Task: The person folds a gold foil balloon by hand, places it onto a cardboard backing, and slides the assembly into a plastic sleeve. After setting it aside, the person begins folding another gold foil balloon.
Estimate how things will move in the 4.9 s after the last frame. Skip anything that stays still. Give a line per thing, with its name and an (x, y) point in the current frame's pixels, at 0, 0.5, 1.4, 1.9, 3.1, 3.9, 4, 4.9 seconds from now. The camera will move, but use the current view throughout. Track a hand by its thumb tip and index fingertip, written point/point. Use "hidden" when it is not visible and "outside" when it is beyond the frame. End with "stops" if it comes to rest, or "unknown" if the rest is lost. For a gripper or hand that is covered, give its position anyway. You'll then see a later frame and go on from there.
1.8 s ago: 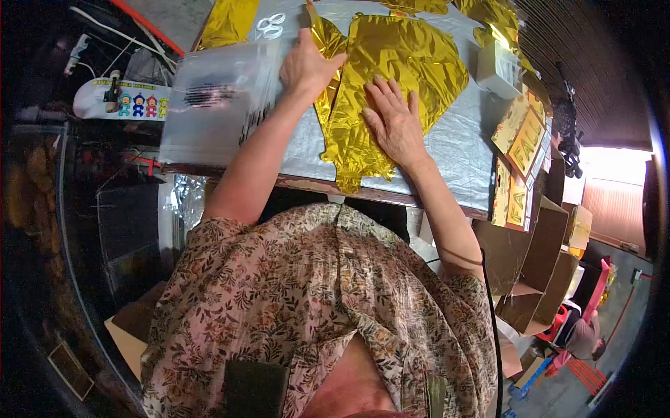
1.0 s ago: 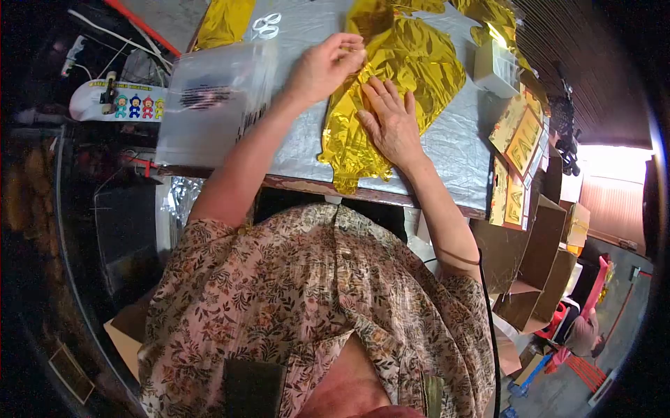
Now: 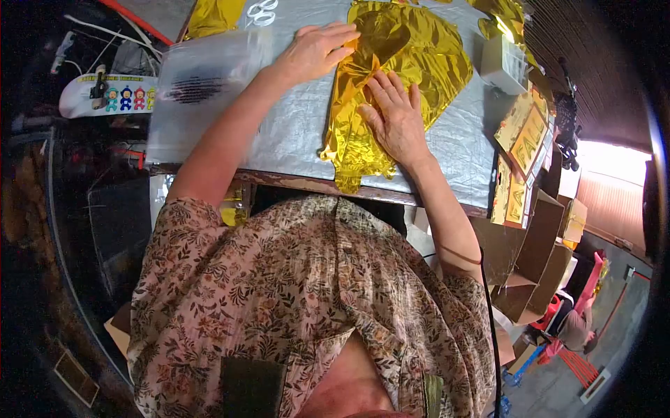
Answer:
left hand: (347, 52)/(355, 37) (347, 90)/(358, 46) (351, 34)/(344, 4) (343, 89)/(353, 48) (338, 112)/(354, 69) (348, 88)/(355, 55) (353, 66)/(355, 40) (395, 52)/(401, 30)

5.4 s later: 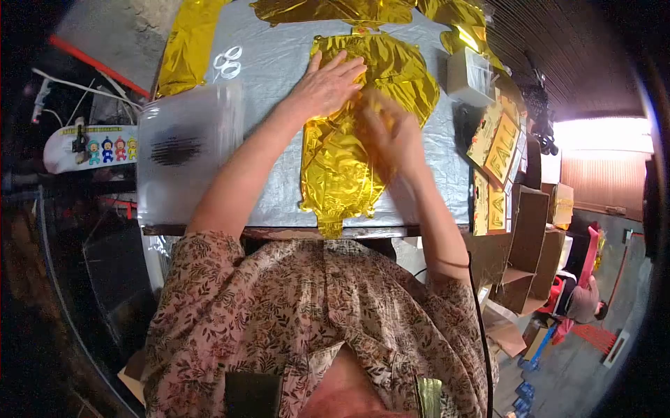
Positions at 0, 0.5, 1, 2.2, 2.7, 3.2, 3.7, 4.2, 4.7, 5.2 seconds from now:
gold foil balloon: (358, 120) (359, 122) (358, 124) (359, 123) (352, 119) (351, 122) (349, 125) (353, 128) (353, 131) (343, 131)
left hand: (355, 87)/(361, 64) (359, 89)/(365, 67) (360, 93)/(362, 75) (358, 83)/(352, 69) (368, 64)/(375, 57) stops
right hand: (366, 113)/(369, 96) (402, 58)/(427, 60) (414, 26)/(400, 24) (383, 93)/(372, 69) (378, 89)/(370, 68) (378, 104)/(370, 78) (334, 137)/(315, 118) (351, 195)/(339, 178) (415, 113)/(424, 114) (392, 109)/(397, 89)

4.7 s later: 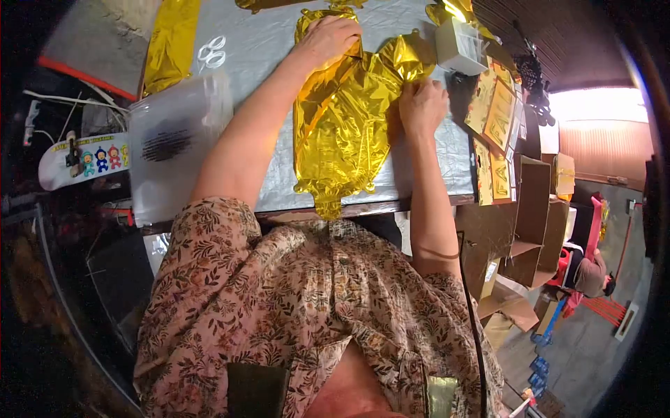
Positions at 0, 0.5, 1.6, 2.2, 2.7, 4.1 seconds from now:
gold foil balloon: (345, 108) (336, 108) (329, 101) (329, 111) (329, 110) (326, 101)
left hand: (355, 39)/(360, 31) (357, 41)/(360, 30) (374, 45)/(373, 37) (368, 53)/(366, 44) (369, 53)/(366, 43) (295, 34)/(285, 28)
right hand: (408, 85)/(417, 85) (383, 82)/(387, 61) (331, 89)/(358, 61) (314, 130)/(317, 89) (318, 130)/(302, 105) (312, 111)/(329, 76)

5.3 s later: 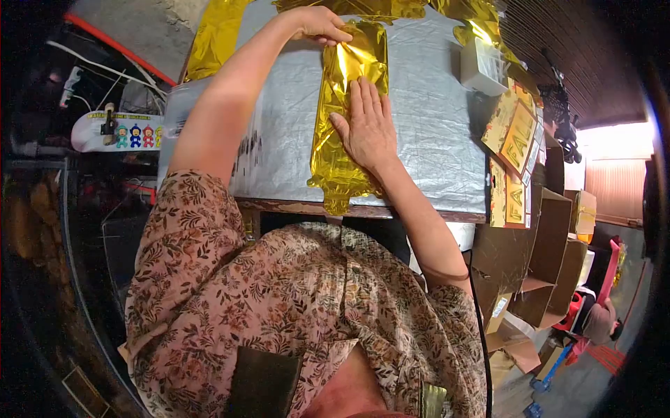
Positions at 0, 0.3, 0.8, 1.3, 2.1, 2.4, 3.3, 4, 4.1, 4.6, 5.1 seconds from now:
left hand: (350, 40)/(342, 42) (353, 34)/(350, 40) (351, 34)/(349, 35) (355, 28)/(361, 23) (332, 27)/(335, 18) (380, 65)/(379, 58) (379, 66)/(376, 56) (334, 71)/(340, 60) (310, 97)/(322, 85) (328, 104)/(366, 90) (336, 116)/(358, 97)
right hand: (333, 114)/(358, 82) (334, 114)/(360, 80) (337, 111)/(364, 76) (351, 109)/(367, 75) (337, 115)/(347, 86) (336, 115)/(348, 85) (374, 122)/(354, 112) (393, 104)/(374, 97) (394, 104)/(375, 97) (395, 105)/(376, 98) (397, 104)/(379, 93)

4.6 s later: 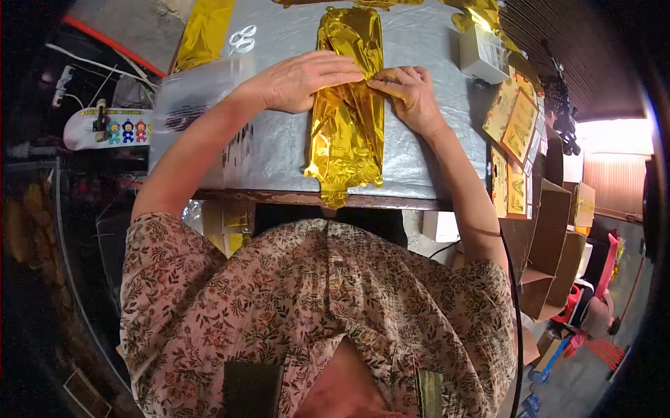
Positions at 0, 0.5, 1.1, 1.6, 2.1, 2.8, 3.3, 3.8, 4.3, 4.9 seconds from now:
gold foil balloon: (348, 96) (349, 93) (347, 47) stops
left hand: (323, 90)/(362, 75) (331, 102)/(354, 83) (324, 48)/(320, 58) (323, 69)/(309, 79) (319, 78)/(307, 80) (317, 80)/(303, 84) (316, 81)/(303, 84) (331, 27)/(321, 22) (369, 36)/(377, 32) (372, 34)/(375, 29)
right hand: (393, 91)/(373, 84) (394, 90)/(375, 78) (379, 82)/(378, 75) (376, 81)/(382, 79) (373, 81)/(382, 83) (370, 79)/(386, 64) (331, 69)/(361, 41) (330, 66)/(366, 41) (327, 73)/(343, 40) (312, 106)/(307, 72)

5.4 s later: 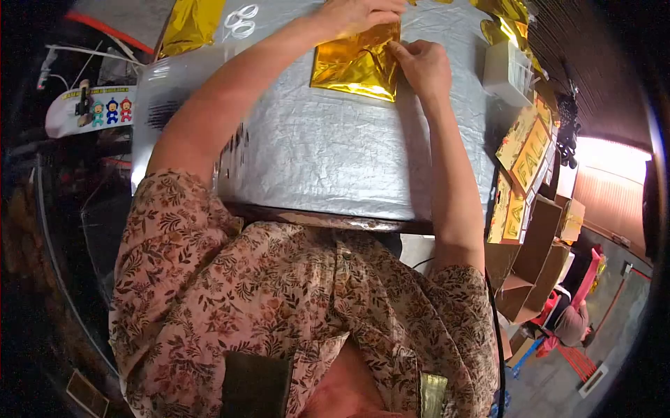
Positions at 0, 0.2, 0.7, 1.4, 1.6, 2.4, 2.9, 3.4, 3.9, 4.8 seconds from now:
left hand: (400, 20)/(406, 11) (339, 43)/(347, 19) (350, 86)/(352, 43) (352, 86)/(353, 49) (349, 81)/(351, 48) (386, 27)/(401, 21) (384, 28)/(402, 20) (392, 27)/(404, 24) (397, 41)/(405, 23) (390, 11)/outside
right hand: (390, 45)/(404, 52) (391, 49)/(401, 54) (390, 45)/(399, 47) (391, 48)/(403, 50) (377, 36)/(404, 13) (355, 47)/(393, 30) (341, 57)/(366, 23) (334, 65)/(349, 31) (318, 94)/(327, 48) (376, 79)/(380, 51)

